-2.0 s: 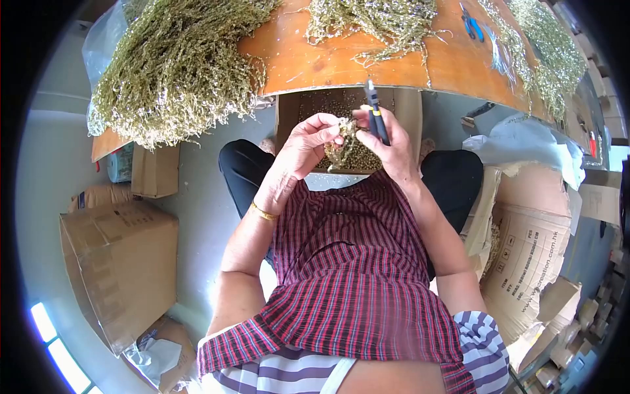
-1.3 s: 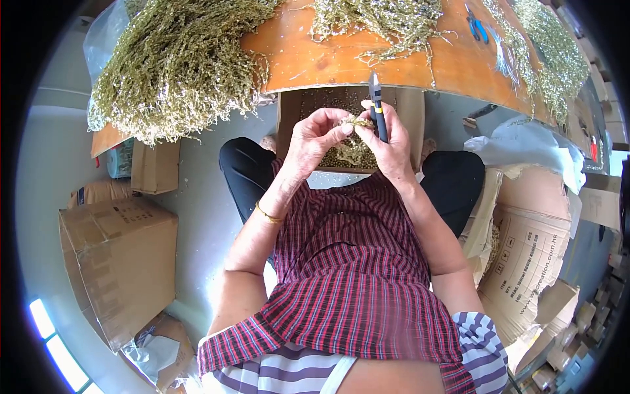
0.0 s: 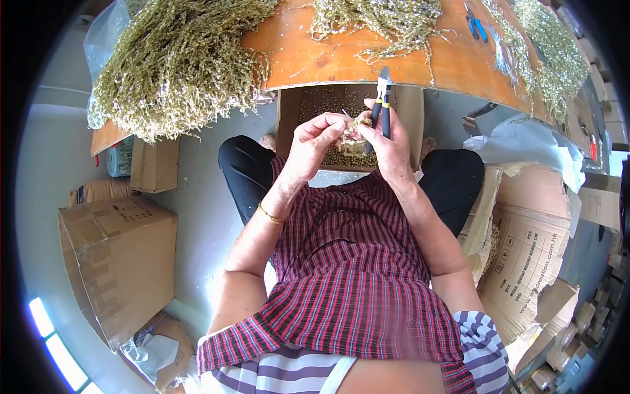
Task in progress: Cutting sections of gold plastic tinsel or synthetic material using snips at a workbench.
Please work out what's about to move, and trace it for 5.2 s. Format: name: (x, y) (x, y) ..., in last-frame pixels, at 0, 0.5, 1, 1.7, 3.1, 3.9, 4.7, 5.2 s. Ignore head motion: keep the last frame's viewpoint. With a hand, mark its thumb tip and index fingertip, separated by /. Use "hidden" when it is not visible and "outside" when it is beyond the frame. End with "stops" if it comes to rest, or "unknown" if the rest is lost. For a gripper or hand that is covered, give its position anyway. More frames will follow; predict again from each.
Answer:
black and yellow snips: (382, 104) (377, 106) (379, 107) (376, 110) (367, 114) (374, 126) (377, 116) (376, 116)
left hand: (345, 131)/(347, 123) (347, 130)/(343, 123) (345, 139)/(352, 136) (349, 138)/(347, 135) (335, 134)/(334, 133) (342, 136)/(343, 137) (337, 130)/(337, 129) (335, 135)/(336, 132)
right hand: (362, 126)/(366, 104) (359, 124)/(362, 107) (357, 123)/(365, 107) (358, 123)/(363, 111) (355, 131)/(352, 118) (359, 135)/(366, 118) (356, 134)/(364, 114) (354, 133)/(362, 113)

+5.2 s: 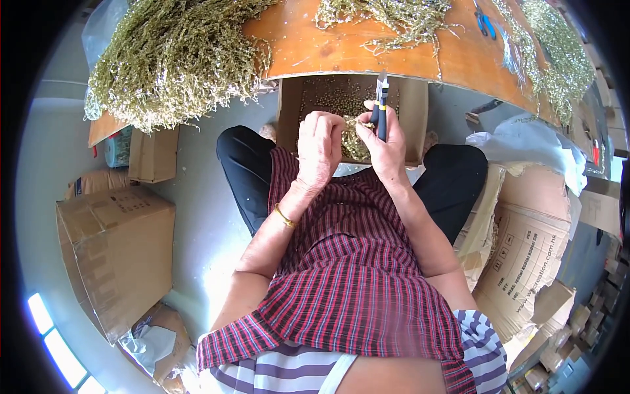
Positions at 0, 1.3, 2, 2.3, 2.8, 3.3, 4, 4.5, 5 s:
left hand: (338, 127)/(340, 124) (343, 128)/(346, 123) (347, 128)/(349, 121) (344, 121)/(344, 117) (350, 121)/(350, 117) (348, 122)/(348, 115) (352, 130)/(357, 124) (352, 121)/(356, 108) (352, 129)/(349, 124)
right hand: (358, 125)/(367, 105) (361, 133)/(370, 109) (357, 126)/(377, 107) (366, 124)/(377, 102) (361, 119)/(373, 100) (364, 119)/(376, 101) (360, 118)/(371, 99) (369, 115)/(374, 97) (363, 119)/(372, 100)

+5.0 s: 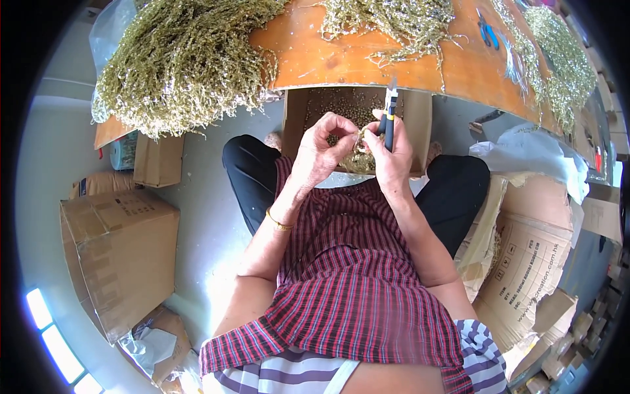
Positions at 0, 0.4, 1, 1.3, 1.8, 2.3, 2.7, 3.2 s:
black and yellow snips: (390, 116) (387, 117) (382, 119) (379, 120) (360, 131) (390, 118) (398, 109) (398, 111)
small bunch of gold tinsel strands: (359, 148) (353, 152) (358, 152) (353, 153) (348, 156) (358, 149) stops
left hand: (355, 141)/(353, 136) (353, 138)/(356, 132) (352, 143)/(354, 137) (344, 145)/(345, 142) (346, 148)/(345, 146) (334, 136)/(335, 130) (345, 126)/(352, 112) (352, 136)/(365, 138)
right hand: (367, 131)/(376, 113) (366, 134)/(373, 116) (366, 134)/(373, 116) (360, 137)/(367, 118) (362, 142)/(369, 120) (365, 140)/(371, 115) (376, 129)/(383, 108) (380, 132)/(382, 112)

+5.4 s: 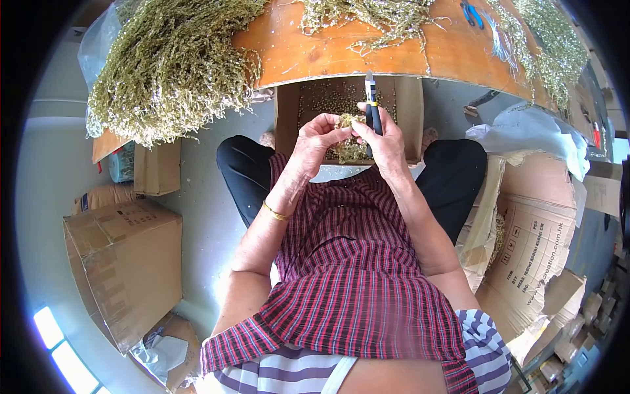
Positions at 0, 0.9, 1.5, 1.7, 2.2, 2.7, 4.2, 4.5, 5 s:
black and yellow snips: (373, 105) (377, 100) (369, 79) (388, 57) (380, 74) (378, 80) (367, 109) (364, 103) (385, 98)
small bunch of gold tinsel strands: (348, 138) (350, 127) (343, 115) (344, 94) (352, 101) (346, 101) (330, 113) (332, 112) (335, 130)
left hand: (346, 129)/(343, 123) (354, 123)/(352, 118) (345, 97)/(350, 92) (334, 71)/(346, 63) (345, 84)/(353, 81) (348, 97)/(352, 92) (319, 84)/(334, 89) (308, 80)/(334, 79) (317, 115)/(341, 125)
right hand: (355, 125)/(359, 108) (360, 115)/(366, 99) (357, 94)/(360, 77) (371, 74)/(370, 60) (356, 92)/(365, 74) (359, 93)/(363, 80) (354, 112)/(351, 107) (343, 117)/(352, 104) (369, 113)/(382, 102)

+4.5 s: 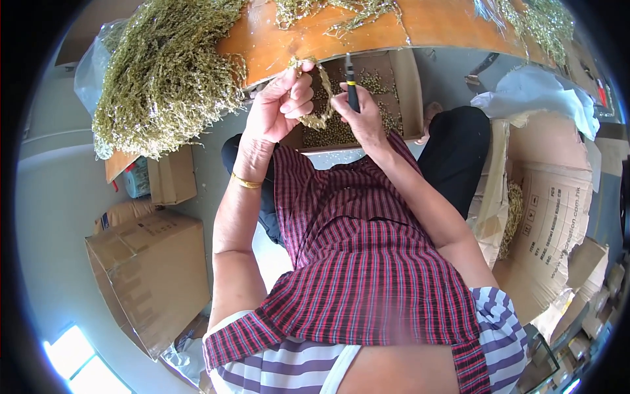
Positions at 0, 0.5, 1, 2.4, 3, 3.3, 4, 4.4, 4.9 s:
black and yellow snips: (351, 84) (372, 76) (390, 90) (412, 73) (396, 88) (408, 78) (384, 83) (425, 94) (334, 152)
small bunch of gold tinsel strands: (318, 97) (324, 113) (334, 109) (357, 102) (353, 111) (353, 105) (346, 98) (331, 91) (304, 79)
left hand: (285, 70)/(311, 65) (297, 101)/(323, 107) (326, 88)/(348, 98) (303, 82)/(321, 88) (310, 83)/(321, 100) (301, 76)/(314, 96) (302, 70)/(324, 84) (278, 60)/(299, 74) (250, 51)/(276, 61)
right hand: (332, 100)/(341, 87) (358, 92)/(371, 80) (368, 122)/(376, 88) (420, 87)/(400, 73) (403, 112)/(379, 99) (416, 102)/(391, 89) (378, 94)/(369, 87) (409, 101)/(417, 83) (338, 176)/(320, 156)

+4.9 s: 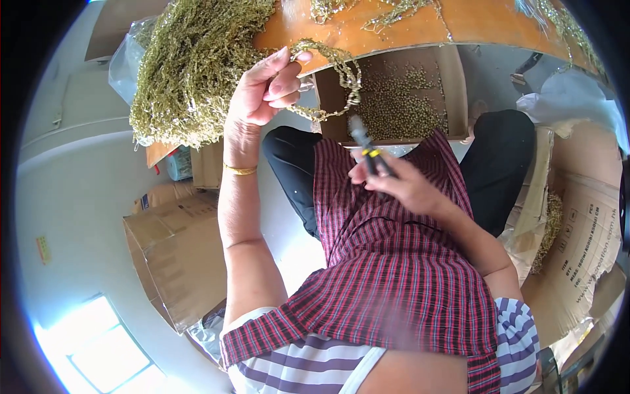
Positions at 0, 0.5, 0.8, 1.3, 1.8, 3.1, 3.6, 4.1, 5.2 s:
black and yellow snips: (371, 152) (350, 141) (348, 144) (374, 133) (385, 89) (402, 135) (403, 104) (399, 100) (408, 92)
small bunch of gold tinsel strands: (339, 77) (333, 79) (332, 80) (322, 76) (334, 79) (336, 103) (346, 110) (358, 107) (355, 98)
left hand: (280, 49)/(309, 58) (268, 56)/(298, 60) (269, 59)/(301, 62) (262, 58)/(294, 58) (274, 65)/(301, 62) (285, 75)/(295, 65) (296, 77)/(308, 68) (330, 84)/(344, 79) (328, 80)/(341, 76)
right hand: (374, 178)/(357, 155) (349, 167)/(339, 139) (347, 169)/(336, 142) (363, 151)/(362, 138) (364, 103)/(365, 86) (399, 158)/(391, 130) (390, 122)/(386, 102) (392, 114)/(378, 98) (405, 103)/(388, 90)

